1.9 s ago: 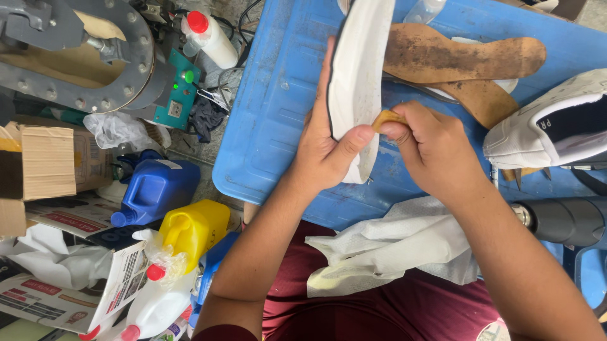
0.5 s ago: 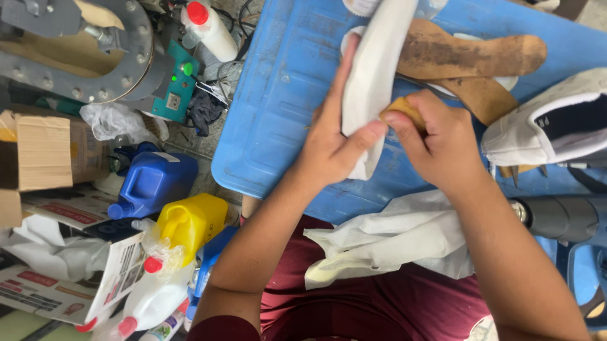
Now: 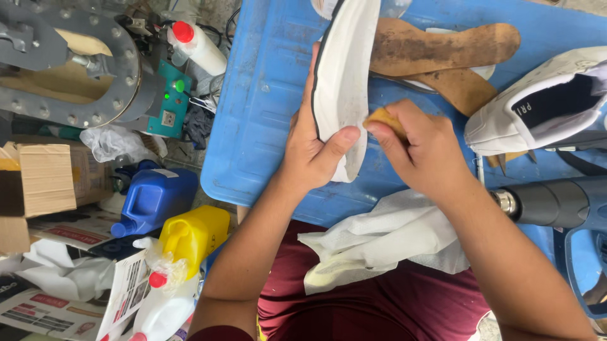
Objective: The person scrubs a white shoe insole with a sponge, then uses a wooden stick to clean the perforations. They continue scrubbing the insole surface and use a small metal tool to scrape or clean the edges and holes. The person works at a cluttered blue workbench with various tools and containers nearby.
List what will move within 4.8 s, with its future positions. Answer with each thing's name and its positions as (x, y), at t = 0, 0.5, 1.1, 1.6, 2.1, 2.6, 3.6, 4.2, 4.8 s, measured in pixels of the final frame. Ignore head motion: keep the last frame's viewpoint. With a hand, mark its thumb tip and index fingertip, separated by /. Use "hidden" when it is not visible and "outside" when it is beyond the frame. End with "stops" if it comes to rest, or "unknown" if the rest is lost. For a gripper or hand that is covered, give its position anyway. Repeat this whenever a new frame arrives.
white shoe sole: (343, 81) (347, 74) (341, 77) (350, 73) (352, 73) (348, 78) (343, 74) (349, 68) (352, 74)
tan square sponge: (383, 120) (378, 127) (383, 123) (380, 134) (381, 139) (379, 137) (380, 128) (382, 131) (385, 132)
left hand: (355, 126)/(315, 59) (356, 128)/(315, 62) (355, 127)/(315, 59) (358, 130)/(318, 64) (359, 134)/(319, 66) (358, 139)/(316, 69) (357, 131)/(316, 63) (361, 129)/(320, 60) (365, 134)/(327, 65)
right hand: (370, 129)/(378, 123) (366, 132)/(375, 130) (371, 133)/(378, 127) (365, 141)/(372, 137) (364, 144)/(372, 145) (366, 145)/(371, 142) (366, 136)/(376, 135) (365, 140)/(369, 135) (370, 141)/(375, 136)

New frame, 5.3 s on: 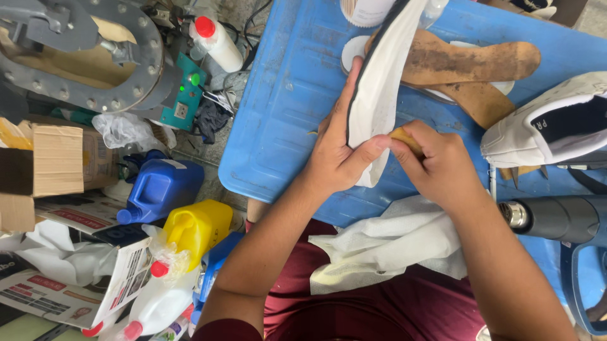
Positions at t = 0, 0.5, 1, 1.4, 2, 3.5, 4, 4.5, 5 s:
white shoe sole: (379, 81) (376, 79) (401, 75) (404, 81) (389, 84) (343, 34) (293, 31) (188, 69) (282, 37)
tan square sponge: (406, 139) (411, 135) (408, 160) (408, 147) (402, 151) (395, 148) stops
wooden stick with metal tip: hidden hidden hidden hidden hidden (528, 170) (528, 170) (528, 170) (449, 152)
white cloth: (391, 244) (391, 244) (391, 244) (391, 244) (391, 244) (391, 244) (360, 220) stops
left hand: (387, 139)/(352, 74) (384, 142)/(350, 75) (393, 149)/(364, 81) (397, 153)/(368, 82) (393, 149)/(360, 82) (361, 100)/(374, 35) (320, 86)/(325, 29) (244, 90)/(199, 29) (316, 88)/(304, 27)
right hand: (392, 143)/(397, 140) (396, 144)/(399, 142) (390, 164)/(386, 153) (393, 156)/(397, 150) (387, 159)/(388, 152) (476, 258)/(510, 224) (380, 227)/(393, 219) (463, 200)/(471, 187) (427, 166)/(438, 165)

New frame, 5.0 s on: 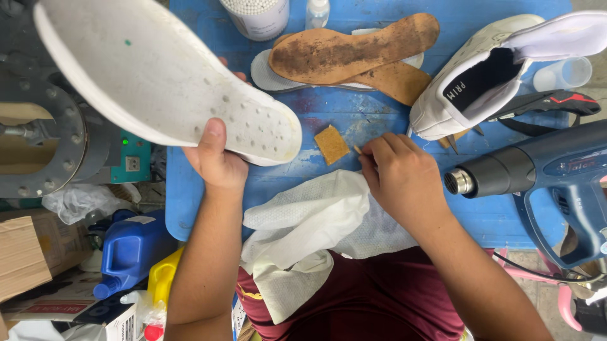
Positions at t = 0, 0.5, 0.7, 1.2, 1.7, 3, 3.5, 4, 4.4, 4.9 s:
white shoe sole: (166, 85) (216, 81) (227, 80) (243, 82) (251, 85) (261, 88) stops
wooden stick with metal tip: (358, 151) (385, 137) (391, 130) (345, 109) (339, 104) (333, 102) (341, 108) (343, 106) (342, 111) (337, 108)
left hand: (218, 125)/(190, 66) (247, 119)/(225, 71) (250, 118)/(249, 80) (269, 122)/(267, 92) (276, 126)/(269, 93) (287, 132)/(275, 100) (285, 131)/(278, 100) (282, 130)/(277, 101) (284, 130)/(275, 99) (283, 129)/(273, 98)
right hand: (364, 158)/(372, 154) (388, 137)/(399, 124) (376, 145)/(380, 136) (323, 130)/(327, 116) (320, 129)/(326, 116) (316, 129)/(324, 118) (322, 130)/(329, 119) (326, 127)/(334, 115) (322, 130)/(330, 119) (324, 134)/(331, 123)

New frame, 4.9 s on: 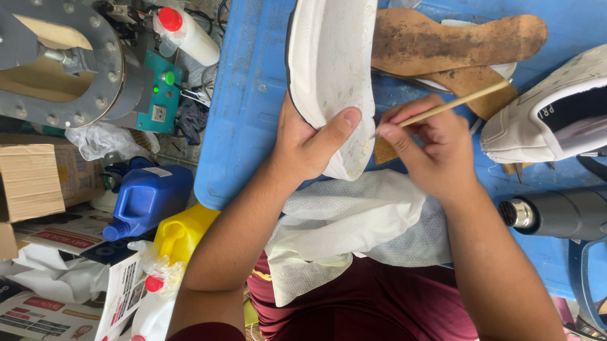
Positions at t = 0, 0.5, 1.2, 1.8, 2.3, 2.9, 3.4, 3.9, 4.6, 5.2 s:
white shoe sole: (333, 64) (327, 63) (305, 91) (300, 88) (300, 89) (301, 91) (301, 91) (303, 90) (301, 93) (300, 100)
wooden stick with metal tip: (442, 108) (427, 87) (450, 92) (402, 89) (403, 88) (401, 88) (401, 89) (401, 88) (402, 88) (403, 109)
left hand: (350, 115)/(347, 77) (311, 71)/(317, 52) (346, 168)/(339, 155) (347, 162)/(348, 138) (348, 163)/(337, 149) (338, 171)/(336, 159) (345, 167)/(340, 165) (346, 167)/(343, 166) (325, 184)/(326, 178) (280, 151)/(264, 141)
right hand: (388, 129)/(400, 119) (414, 118)/(377, 119) (407, 109)/(429, 121) (359, 172)/(356, 149) (361, 174)/(355, 151) (354, 175)/(351, 149) (355, 176)/(352, 153) (357, 178)/(352, 159) (354, 177)/(348, 151) (341, 167)/(352, 149)

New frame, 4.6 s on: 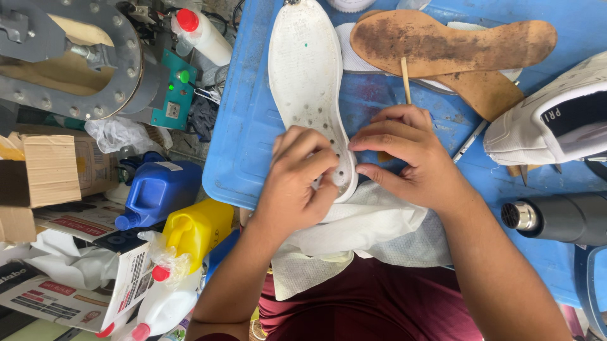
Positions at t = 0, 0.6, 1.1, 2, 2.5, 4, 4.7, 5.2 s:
white shoe sole: (308, 90) (307, 98) (288, 88) (275, 147) (300, 175) (309, 179) (310, 177) (312, 174)
tan square sponge: (385, 155) (385, 155) (385, 155) (403, 161) (382, 139) (326, 132) (329, 116) (326, 151)
wooden stick with metal tip: (407, 87) (408, 108) (411, 108) (408, 114) stops
left hand: (329, 180)/(329, 174) (287, 146)/(271, 137) (287, 139)/(315, 103) (335, 189)/(275, 81) (344, 193)/(289, 134) (323, 101)/(328, 66) stops
right hand: (358, 174)/(353, 149) (345, 164)/(356, 147) (364, 155)/(355, 141) (384, 158)/(392, 140) (379, 141)/(380, 118) (341, 124)/(350, 122) (342, 119)/(349, 121) (344, 148)/(348, 164)

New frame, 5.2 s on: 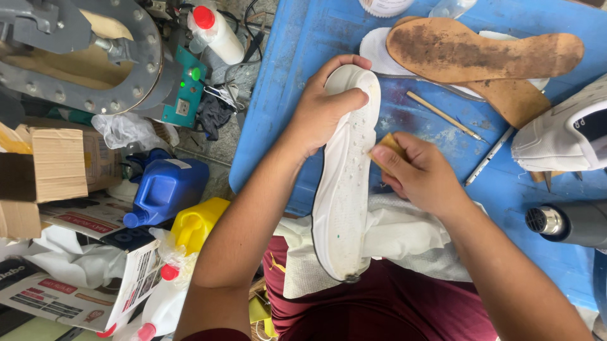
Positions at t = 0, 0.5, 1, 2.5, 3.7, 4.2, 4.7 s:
tan square sponge: (388, 150) (404, 117) (393, 154) (393, 142) (401, 145) (399, 162) (400, 147)
right hand: (378, 151)/(380, 166) (393, 112)/(394, 127) (382, 153)/(386, 167) (378, 146)/(387, 160) (391, 147)/(397, 165) (383, 167)/(393, 183) (382, 151)/(393, 165)

